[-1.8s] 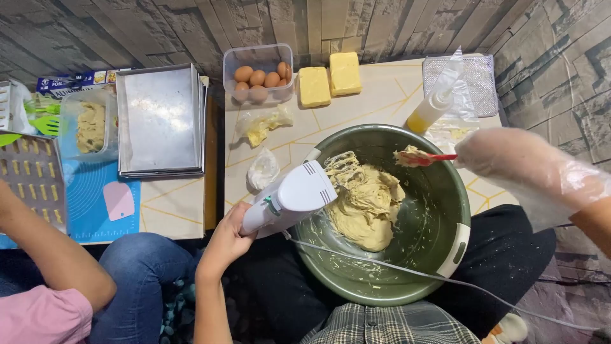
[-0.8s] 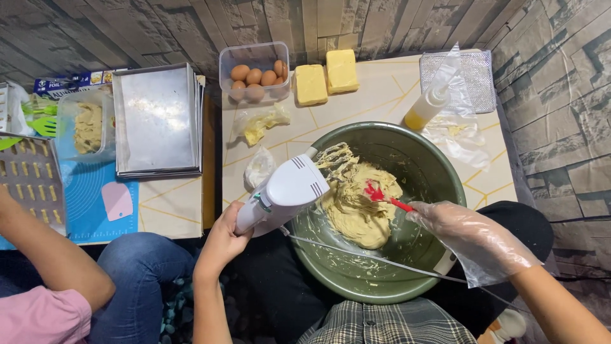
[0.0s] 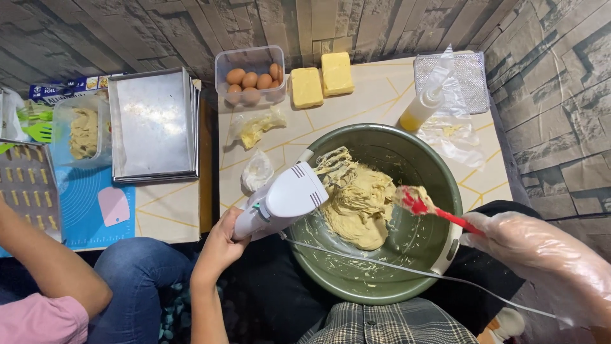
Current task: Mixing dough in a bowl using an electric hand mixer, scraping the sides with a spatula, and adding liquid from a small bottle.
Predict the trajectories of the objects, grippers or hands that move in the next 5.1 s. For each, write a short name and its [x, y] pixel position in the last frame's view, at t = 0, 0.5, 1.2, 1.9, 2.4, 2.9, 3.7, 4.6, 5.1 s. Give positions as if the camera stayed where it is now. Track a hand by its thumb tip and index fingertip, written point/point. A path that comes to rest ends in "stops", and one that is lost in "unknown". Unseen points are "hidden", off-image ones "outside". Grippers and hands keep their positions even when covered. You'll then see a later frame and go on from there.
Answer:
red spatula: [440, 213] [401, 184] [407, 184] [397, 196] [388, 183] [391, 174] [390, 174] [400, 156] [387, 153]
right hand: [456, 240]/[461, 239] [470, 266]/[423, 219] [422, 194]/[422, 223] [433, 273]/[437, 213] [426, 235]/[409, 189] [488, 187]/[431, 192] [464, 178]/[429, 188] [451, 193]/[421, 158] [426, 149]/[419, 147]

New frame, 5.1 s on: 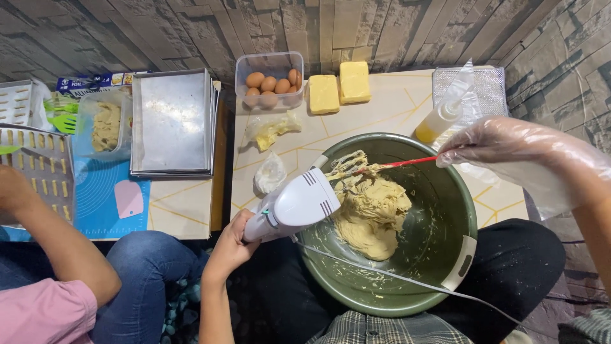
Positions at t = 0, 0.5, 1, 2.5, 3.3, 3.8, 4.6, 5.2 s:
red spatula: [405, 162] [385, 163] [362, 168] [412, 208] [410, 199] [431, 214] [417, 177] [408, 193]
right hand: [445, 161]/[438, 159] [419, 149]/[424, 154] [413, 149]/[414, 151] [438, 230]/[435, 209] [444, 204]/[430, 199] [460, 220]/[454, 214] [470, 205]/[448, 187] [446, 198]/[430, 201]

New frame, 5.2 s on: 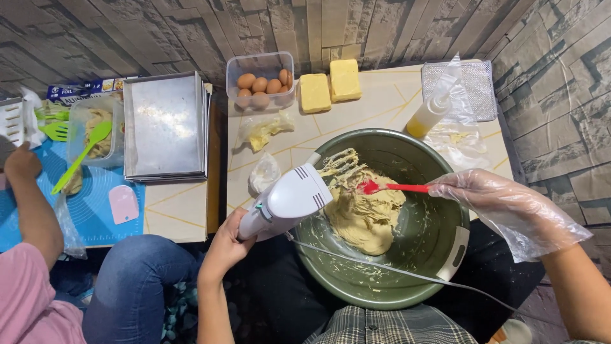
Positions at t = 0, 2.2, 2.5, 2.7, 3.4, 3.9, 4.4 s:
white electric hand mixer: [287, 201] [292, 209] [291, 209] [289, 209] [283, 207] [274, 209] [267, 209]
red spatula: [399, 187] [415, 171] [413, 176] [415, 191] [415, 205] [423, 197] [402, 183]
left hand: [257, 236]/[255, 221] [257, 241]/[257, 229] [257, 240]/[256, 229] [257, 238]/[254, 228] [252, 238]/[250, 229] [251, 237]/[248, 223] [246, 238]/[239, 216]
right hand: [435, 191]/[420, 194] [465, 195]/[444, 188] [466, 202]/[447, 189] [466, 210]/[445, 199] [441, 231]/[441, 217] [455, 219]/[441, 222] [463, 207]/[439, 200]

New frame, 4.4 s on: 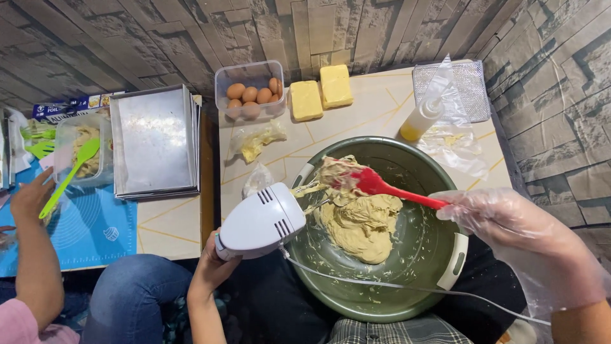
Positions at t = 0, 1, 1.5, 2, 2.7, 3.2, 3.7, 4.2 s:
red spatula: [398, 192] [352, 166] [375, 162] [367, 178] [366, 197] [372, 193] [393, 192] [445, 178]
right hand: [461, 216]/[436, 208] [391, 155]/[388, 167] [420, 149]/[407, 162] [403, 172]/[431, 154] [452, 211]/[396, 192] [410, 200]/[414, 204] [453, 221]/[438, 196] [527, 201]/[498, 191]

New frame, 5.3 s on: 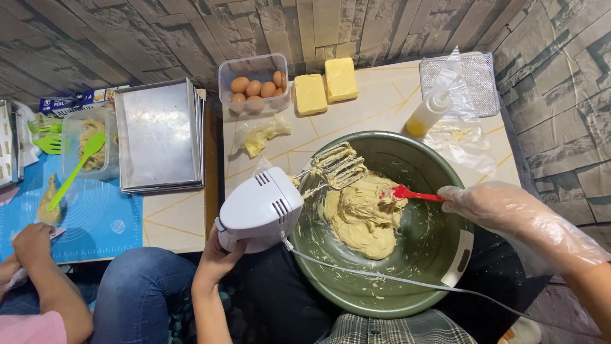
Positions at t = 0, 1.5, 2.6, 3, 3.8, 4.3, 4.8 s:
white electric hand mixer: [262, 209] [263, 209] [263, 208] [263, 208] [260, 200] [266, 199] [272, 190]
red spatula: [420, 196] [418, 223] [420, 210] [402, 219] [416, 219] stops
left hand: [246, 241]/[233, 213] [247, 240]/[234, 213] [248, 240]/[236, 212] [248, 239]/[238, 216] [248, 241]/[236, 231] [258, 241]/[246, 227] [261, 236]/[247, 217]
right hand: [447, 195]/[441, 196] [478, 246]/[453, 229] [460, 229]/[445, 225] [426, 221]/[432, 225] [248, 286]/[228, 247] [244, 276]/[229, 232] [242, 279]/[220, 235]

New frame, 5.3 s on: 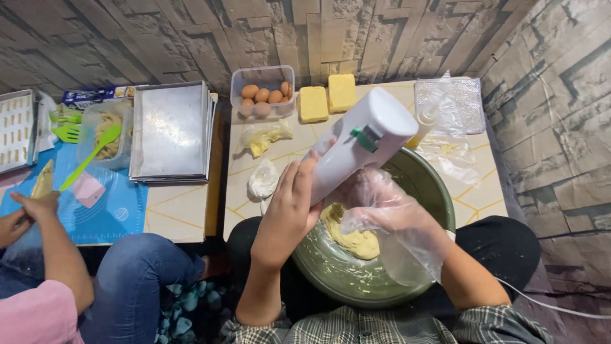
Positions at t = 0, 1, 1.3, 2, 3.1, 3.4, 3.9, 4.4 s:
white electric hand mixer: [361, 143] [568, 108] [547, 124] [499, 96] [486, 152] [485, 156] stops
red spatula: [409, 226] [409, 226] [409, 226] [409, 226] [409, 226] [409, 226] [409, 226] [395, 225]
left hand: [319, 197]/[316, 162] [549, 183]/[573, 138] [495, 232]/[517, 201] [351, 230]/[345, 207] [314, 237]/[306, 216] [308, 235]/[301, 214] [302, 176]/[300, 164] [324, 151]/[323, 157]
right hand: [365, 214]/[335, 149] outside/[583, 90] [565, 123]/[549, 111] [505, 99]/[503, 90] [488, 168]/[500, 162] [491, 171]/[502, 151] [495, 164]/[523, 136] [406, 246]/[410, 225]

